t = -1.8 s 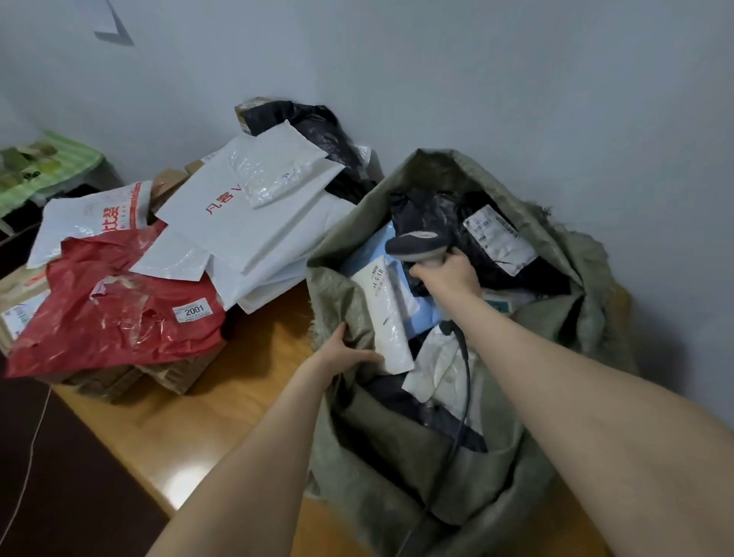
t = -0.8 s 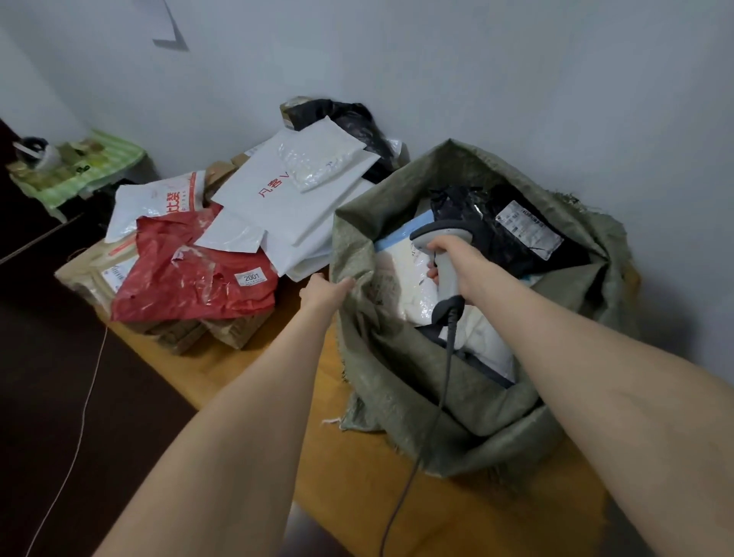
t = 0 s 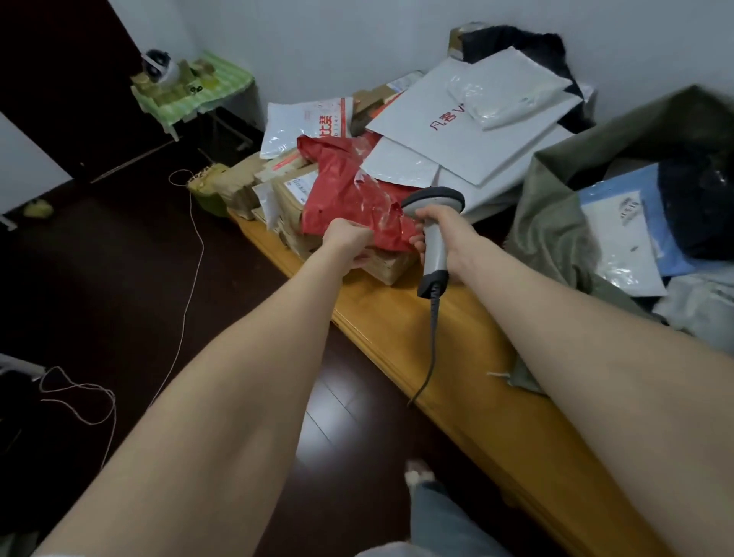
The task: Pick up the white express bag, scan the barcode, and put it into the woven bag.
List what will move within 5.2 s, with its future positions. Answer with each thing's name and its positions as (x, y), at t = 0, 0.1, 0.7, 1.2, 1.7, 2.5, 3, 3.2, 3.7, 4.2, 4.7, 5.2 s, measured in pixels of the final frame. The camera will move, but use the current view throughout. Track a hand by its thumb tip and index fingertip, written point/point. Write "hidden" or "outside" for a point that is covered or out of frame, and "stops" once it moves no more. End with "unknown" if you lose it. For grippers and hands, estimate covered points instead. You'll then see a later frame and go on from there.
gray corded barcode scanner: (434, 214) (425, 197) (426, 124) (510, 76) (522, 85) (495, 72) (462, 68) (434, 63) (415, 55) (413, 49) (428, 65) (471, 85)
small white mailer with blue-marked label: (508, 88) (508, 88) (508, 88) (508, 88) (498, 96) (455, 96) (424, 100) (421, 105) (410, 114) (409, 115) (417, 113) (432, 117)
left hand: (369, 240)/(374, 236) (356, 221)/(364, 218) (360, 121)/(367, 122) (450, 94)/(444, 94) (469, 55)/(451, 71) (403, 97)/(425, 77) (392, 89)/(396, 97) (386, 103)/(390, 101) (379, 110)/(380, 109) (380, 108)/(378, 108) (383, 108)/(384, 107) (410, 115)/(405, 114)
right hand: (411, 218)/(413, 229) (402, 201)/(405, 211) (407, 127)/(409, 137) (488, 79)/(493, 90) (504, 79)/(519, 101) (462, 94)/(472, 91) (438, 93)/(445, 90) (421, 79)/(420, 80) (400, 72)/(402, 74) (399, 66)/(400, 69) (410, 77)/(417, 84) (454, 98)/(457, 101)

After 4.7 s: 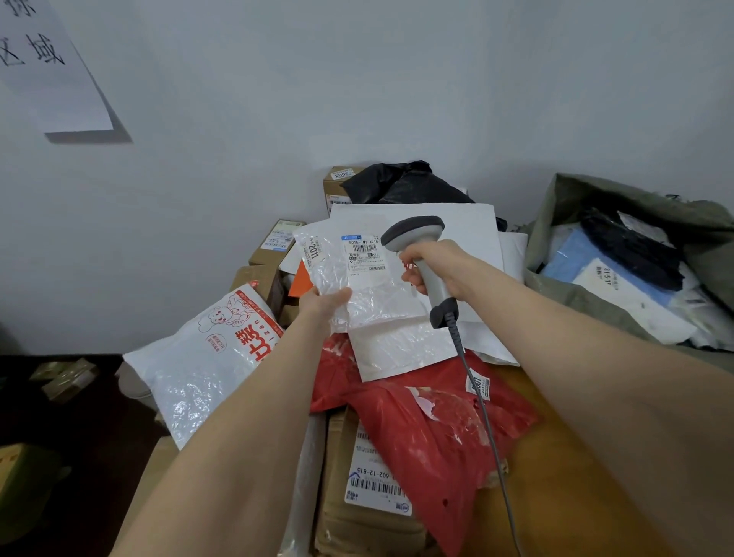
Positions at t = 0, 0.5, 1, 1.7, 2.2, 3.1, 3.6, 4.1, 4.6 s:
gray corded barcode scanner: (415, 241) (470, 243) (618, 247) outside outside (714, 299) (587, 357) (481, 294) (474, 249)
small white mailer with blue-marked label: (359, 273) (403, 272) (514, 277) (710, 259) (711, 296) (703, 288) stops
left hand: (353, 295)/(337, 290) (405, 293)/(386, 291) (526, 300)/(497, 296) outside/(690, 272) outside/(682, 305) (647, 357)/(629, 360) (529, 433)/(508, 429) (414, 338)/(413, 339) (404, 286)/(401, 285)
right hand: (403, 260)/(404, 262) (463, 262)/(459, 261) (597, 265)/(613, 268) outside outside (705, 319)/(704, 325) (575, 382)/(578, 386) (466, 310)/(466, 314) (458, 263)/(457, 266)

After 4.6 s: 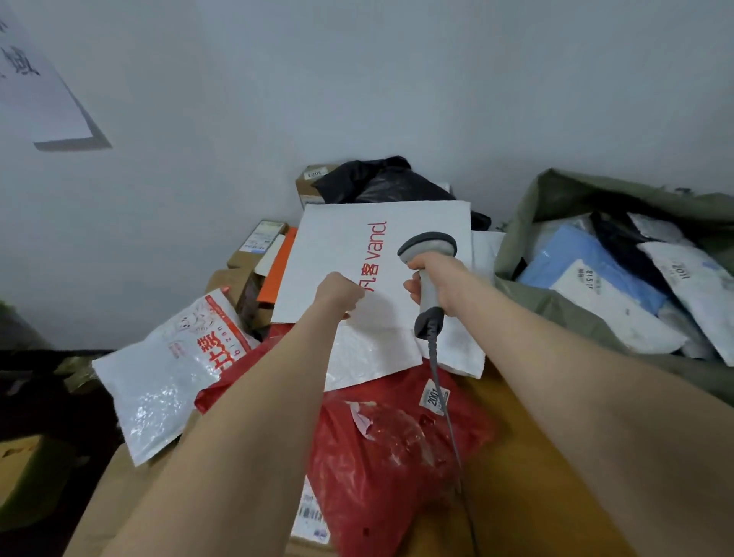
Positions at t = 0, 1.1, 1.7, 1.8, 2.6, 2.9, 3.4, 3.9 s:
gray corded barcode scanner: (428, 255) (405, 234) (487, 232) (477, 239) (395, 280) (395, 275) (368, 258) (361, 254)
large white Vancl envelope: (373, 262) (359, 191) (377, 232) (375, 245) (383, 275) (375, 259) (321, 240) (315, 242)
left hand: (360, 294)/(358, 293) (274, 202)/(276, 193) (313, 251)/(344, 247) (321, 271)/(350, 271) (316, 289)/(288, 287) (316, 297)/(314, 290) (294, 289)/(289, 284) (290, 291)/(283, 287)
right hand: (409, 270)/(412, 273) (384, 247)/(406, 248) (454, 223)/(468, 241) (449, 235)/(462, 248) (374, 288)/(393, 291) (377, 284)/(394, 285) (359, 277)/(362, 276) (355, 277)/(356, 274)

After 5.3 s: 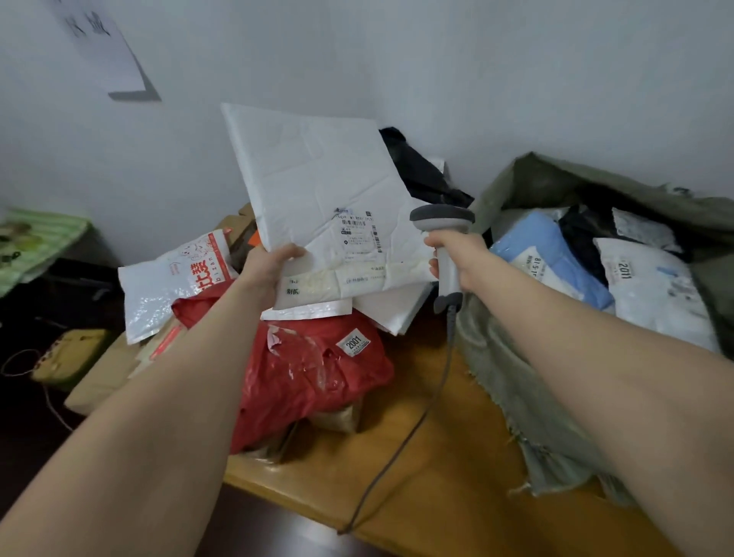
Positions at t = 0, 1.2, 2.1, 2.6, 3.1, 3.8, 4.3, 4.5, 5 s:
gray corded barcode scanner: (443, 226) outside (535, 286) (653, 249) outside outside outside outside outside
green woven sack: (596, 316) (596, 316) (607, 318) (591, 322) (580, 320) (626, 323) (590, 311) (590, 316) (586, 326)
large white Vancl envelope: (333, 207) (664, 285) (594, 264) (607, 269) stops
left hand: (306, 252)/(298, 239) (625, 295)/(609, 295) (479, 225)/(491, 229) (548, 236)/(488, 251) (540, 296)/(518, 297) (583, 224)/(544, 213) (679, 363)/(668, 331) (672, 330)/(683, 334) (551, 331)/(523, 307)
right hand: (423, 241)/(433, 242) outside (533, 299)/(550, 298) (639, 260)/(645, 271) outside outside outside outside outside

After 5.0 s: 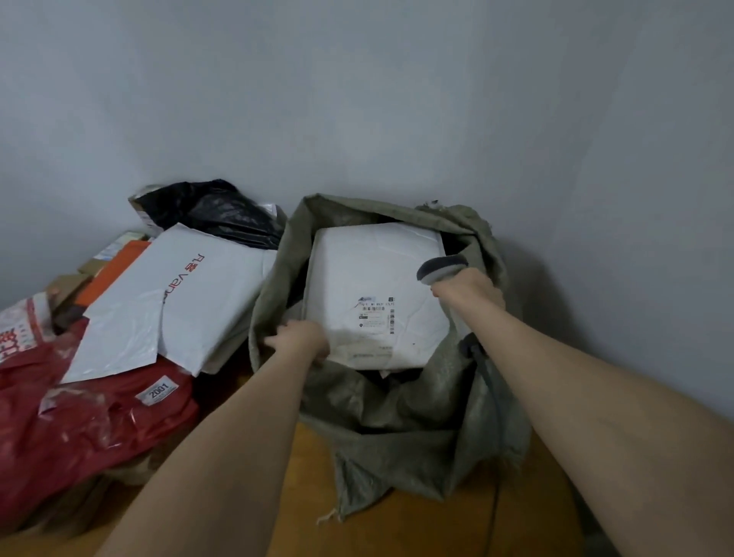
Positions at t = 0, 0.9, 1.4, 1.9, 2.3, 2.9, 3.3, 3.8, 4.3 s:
gray corded barcode scanner: (444, 277) (272, 346) (171, 424) (132, 360) (120, 313) (145, 302) (123, 267) (109, 251) (78, 269)
green woven sack: (384, 339) (387, 316) stops
small white mailer with yellow-marked label: (116, 336) (116, 336) (116, 336) (116, 336) (116, 336) (143, 341) (76, 273) (108, 290) (86, 291)
left hand: (314, 351)/(303, 332) (219, 392)/(214, 396) (122, 445)/(121, 457) (67, 392)/(83, 393) (59, 343)/(70, 344) (93, 329)/(95, 334) (39, 254)/(39, 254) (33, 279)/(66, 282) (29, 302)/(44, 289)
right hand: (436, 285)/(456, 286) (267, 377)/(267, 380) (162, 454)/(167, 453) (116, 386)/(128, 383) (110, 333)/(116, 332) (118, 314)/(156, 315) (106, 268)/(122, 279) (88, 282)/(113, 271) (69, 295)/(75, 286)

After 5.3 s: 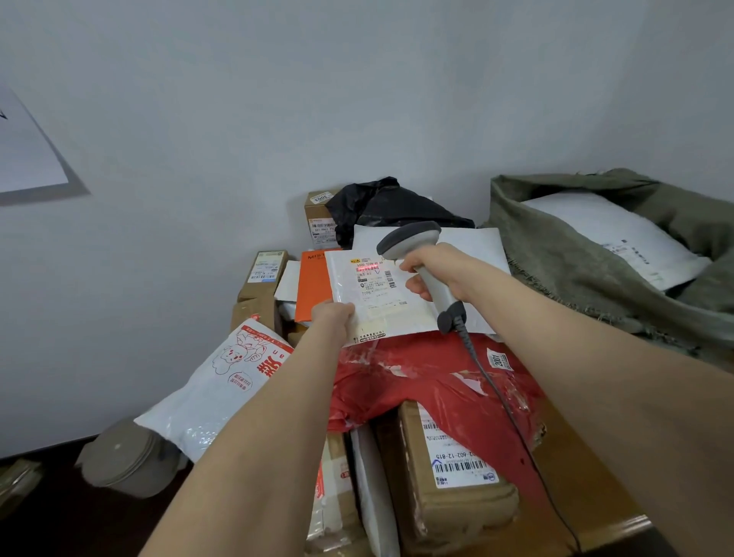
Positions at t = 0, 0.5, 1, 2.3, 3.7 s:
gray corded barcode scanner: (412, 247) (415, 242) (412, 239) (440, 236) (545, 198)
small white mailer with yellow-marked label: (381, 295) (378, 293) (376, 289) (386, 285) (480, 213)
left hand: (355, 311)/(348, 302) (356, 309)/(349, 301) (354, 307)/(349, 299) (371, 301)/(362, 296) (467, 231)/(463, 224)
right hand: (405, 267)/(409, 270) (409, 264)/(410, 263) (406, 261)/(410, 263) (433, 255)/(436, 255) (530, 211)/(530, 210)

